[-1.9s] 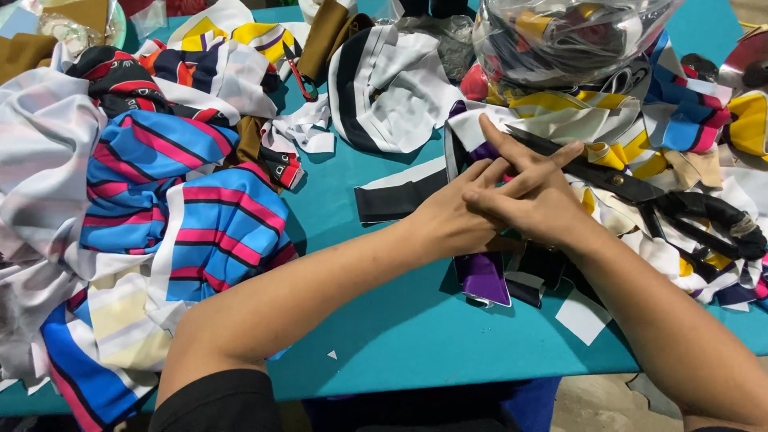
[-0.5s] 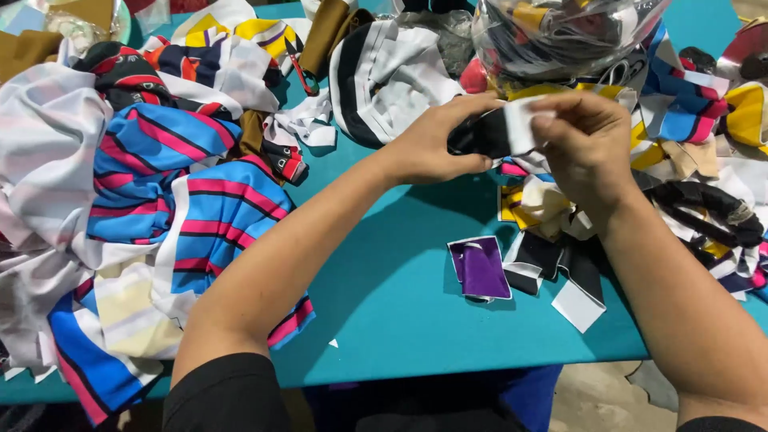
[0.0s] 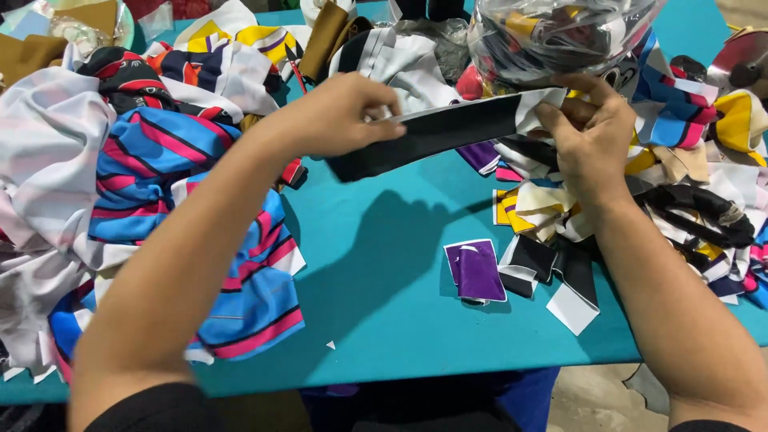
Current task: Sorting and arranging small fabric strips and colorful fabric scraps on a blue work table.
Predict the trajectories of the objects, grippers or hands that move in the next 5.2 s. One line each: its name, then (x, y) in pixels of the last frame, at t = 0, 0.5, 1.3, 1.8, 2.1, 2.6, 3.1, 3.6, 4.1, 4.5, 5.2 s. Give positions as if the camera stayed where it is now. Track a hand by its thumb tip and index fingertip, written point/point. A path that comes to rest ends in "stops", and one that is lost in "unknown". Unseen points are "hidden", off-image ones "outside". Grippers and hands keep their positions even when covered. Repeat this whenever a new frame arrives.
long black and white fabric strip: (446, 130) (444, 160) (443, 150) (440, 156) (448, 165) (432, 159) (443, 182) (450, 176) (403, 198) (379, 210) (406, 197)
left hand: (404, 130)/(391, 132) (360, 170)/(361, 175) (327, 162)/(343, 165) (331, 161)/(345, 137) (341, 196)/(352, 206) (343, 169)/(332, 163) (359, 214)/(357, 198) (370, 224)/(375, 214) (364, 204)/(363, 196) (354, 186)/(361, 178) (370, 221)/(370, 203)
right hand: (536, 106)/(549, 82) (529, 122)/(526, 115) (557, 136)/(545, 122) (551, 143)/(540, 134) (572, 117)/(563, 110) (546, 129)/(537, 128) (533, 135)/(537, 125) (538, 121)/(539, 109) (419, 165)/(417, 161) (379, 175)/(372, 173) (431, 204)/(421, 170)

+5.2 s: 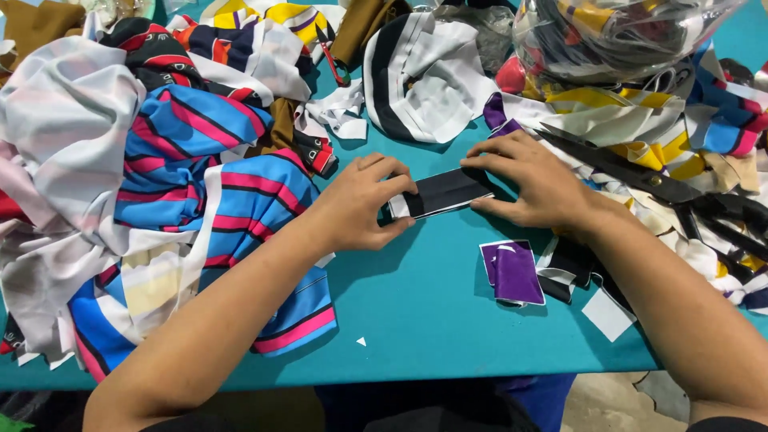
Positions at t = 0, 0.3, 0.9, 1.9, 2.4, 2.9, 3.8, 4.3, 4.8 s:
long black and white fabric strip: (444, 192) (441, 190) (466, 190) (452, 198) (447, 197) (457, 194) (468, 179) (468, 179) (482, 176)
left hand: (408, 217)/(409, 198) (393, 193)/(399, 181) (411, 207)/(414, 207) (420, 200)/(425, 205) (422, 212)/(423, 215) (413, 205)/(426, 195) (413, 204)/(412, 209) (416, 206)/(422, 199) (423, 211)/(416, 211)
right hand: (471, 201)/(462, 165) (488, 163)/(499, 165) (509, 158)/(510, 161) (469, 177)/(474, 171) (462, 193)/(463, 187) (475, 180)/(477, 173) (447, 200)/(446, 200) (454, 188)/(448, 194) (540, 124)/(529, 132)

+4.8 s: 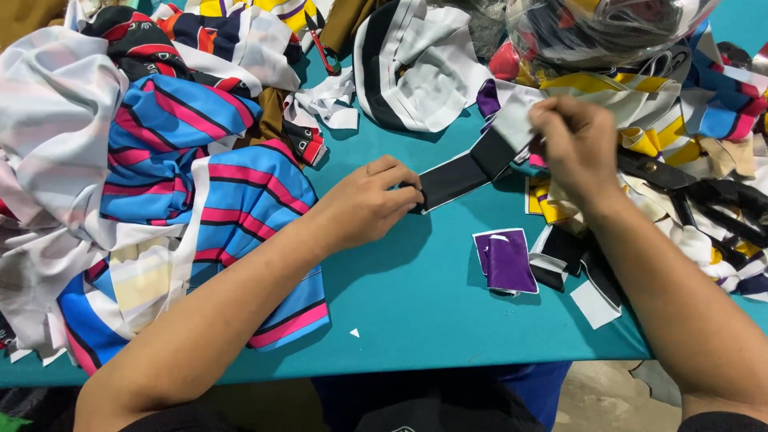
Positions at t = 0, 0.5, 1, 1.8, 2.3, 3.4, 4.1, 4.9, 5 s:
long black and white fabric strip: (474, 166) (475, 162) (470, 171) (475, 164) (475, 168) (481, 172) (483, 169) (480, 169) (466, 180)
left hand: (414, 202)/(407, 202) (396, 220)/(395, 218) (396, 219)/(388, 221) (398, 224)/(392, 223) (397, 227)/(395, 223) (402, 234)/(398, 224) (412, 232)/(393, 225) (420, 193)/(434, 180) (397, 198)/(411, 185)
right hand: (532, 113)/(521, 121) (567, 99)/(560, 106) (565, 103)/(556, 106) (562, 95)/(560, 104) (558, 107)/(561, 100) (560, 125)/(569, 109) (560, 124)/(571, 106) (549, 114)/(551, 108) (528, 122)/(529, 112)

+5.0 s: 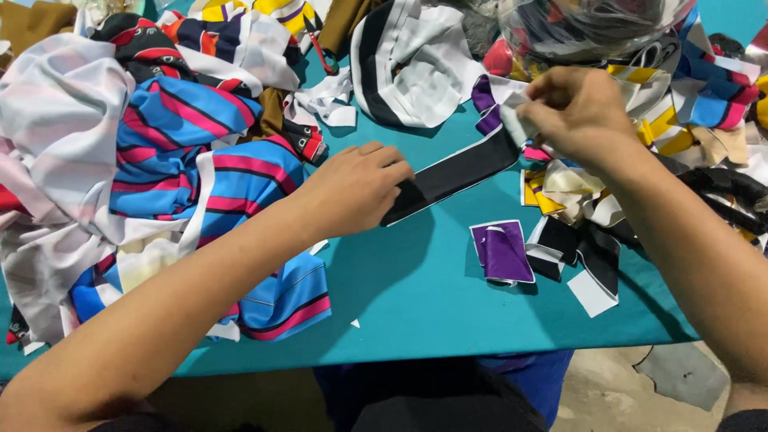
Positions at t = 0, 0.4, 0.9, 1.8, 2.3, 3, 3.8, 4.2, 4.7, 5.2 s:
long black and white fabric strip: (462, 172) (397, 198) (390, 200) (425, 186) (426, 185) (444, 176) (430, 186) (427, 179) (423, 183) (431, 191)
left hand: (396, 190)/(409, 178) (364, 195)/(377, 162) (363, 195)/(377, 171) (387, 220)/(379, 214) (387, 218)/(381, 214) (378, 213)/(398, 219) (396, 221)/(421, 212) (386, 201)/(409, 200) (394, 195)/(398, 199) (396, 197)/(397, 211)
right hand: (522, 112)/(522, 103) (415, 168)/(412, 165) (400, 173)/(396, 180) (466, 190)/(438, 148) (464, 184)/(455, 146) (488, 149)/(490, 151) (442, 182)/(444, 181) (421, 203)/(422, 201) (419, 217)/(414, 216) (450, 183)/(466, 168)

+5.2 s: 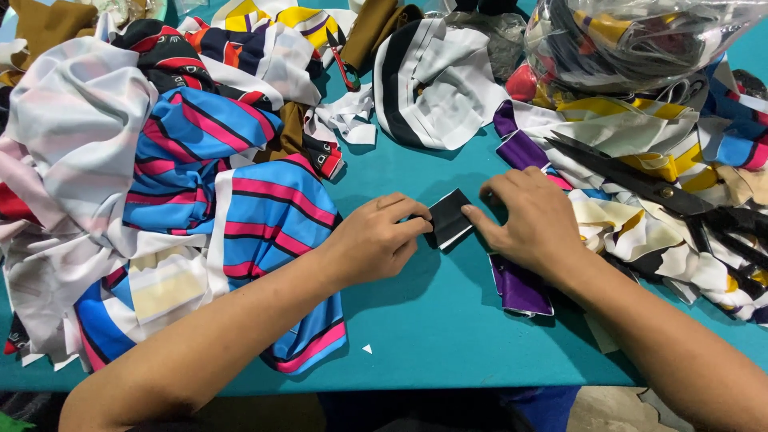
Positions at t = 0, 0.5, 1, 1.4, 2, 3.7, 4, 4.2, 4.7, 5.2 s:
long black and white fabric strip: (450, 218) (450, 220) (435, 219) (437, 223) (432, 232) (525, 171) (516, 174) (497, 172) (467, 193) (456, 212)
left hand: (416, 223)/(416, 238) (424, 236)/(435, 234) (422, 238)/(423, 234) (423, 231)/(428, 226) (426, 239)/(434, 220) unknown
right hand: (469, 210)/(485, 196) (460, 207)/(464, 201) (439, 235)/(439, 228) (443, 236)/(444, 240) (447, 238)/(439, 228) (502, 161)/(495, 162) (495, 164)/(488, 161) (497, 181)/(491, 144) (478, 191)/(455, 178) (452, 214)/(454, 196)

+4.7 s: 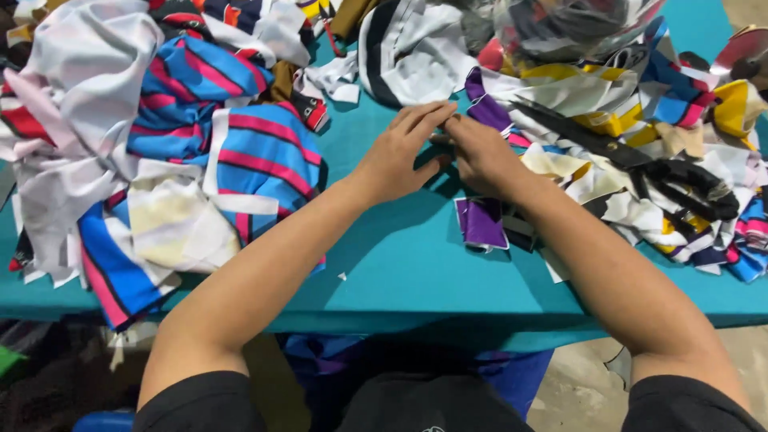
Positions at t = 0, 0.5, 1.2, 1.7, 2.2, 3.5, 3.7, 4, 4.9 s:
long black and white fabric strip: (442, 139) (431, 155) (426, 151) (426, 155) (424, 152) hidden hidden hidden (514, 141)
folded purple fabric piece: (482, 223) (482, 223) (482, 223) (482, 223) (482, 223) (482, 223) (491, 227) (502, 155) (516, 137)
left hand: (439, 153)/(454, 107) (434, 163)/(454, 113) (427, 161)/(447, 125) (427, 163)/(446, 127) (425, 163)/(446, 127) (451, 182)/(458, 154) (476, 229)/(486, 203) (494, 162)/(496, 154) (509, 165)/(513, 168)
right hand: (453, 143)/(434, 129) (425, 152)/(429, 138) (427, 155)/(430, 150) (426, 156)/(432, 153) (426, 158)/(433, 155) (489, 130)/(488, 125) (515, 159)/(517, 125) (546, 228)/(552, 188) (545, 130)/(543, 97)

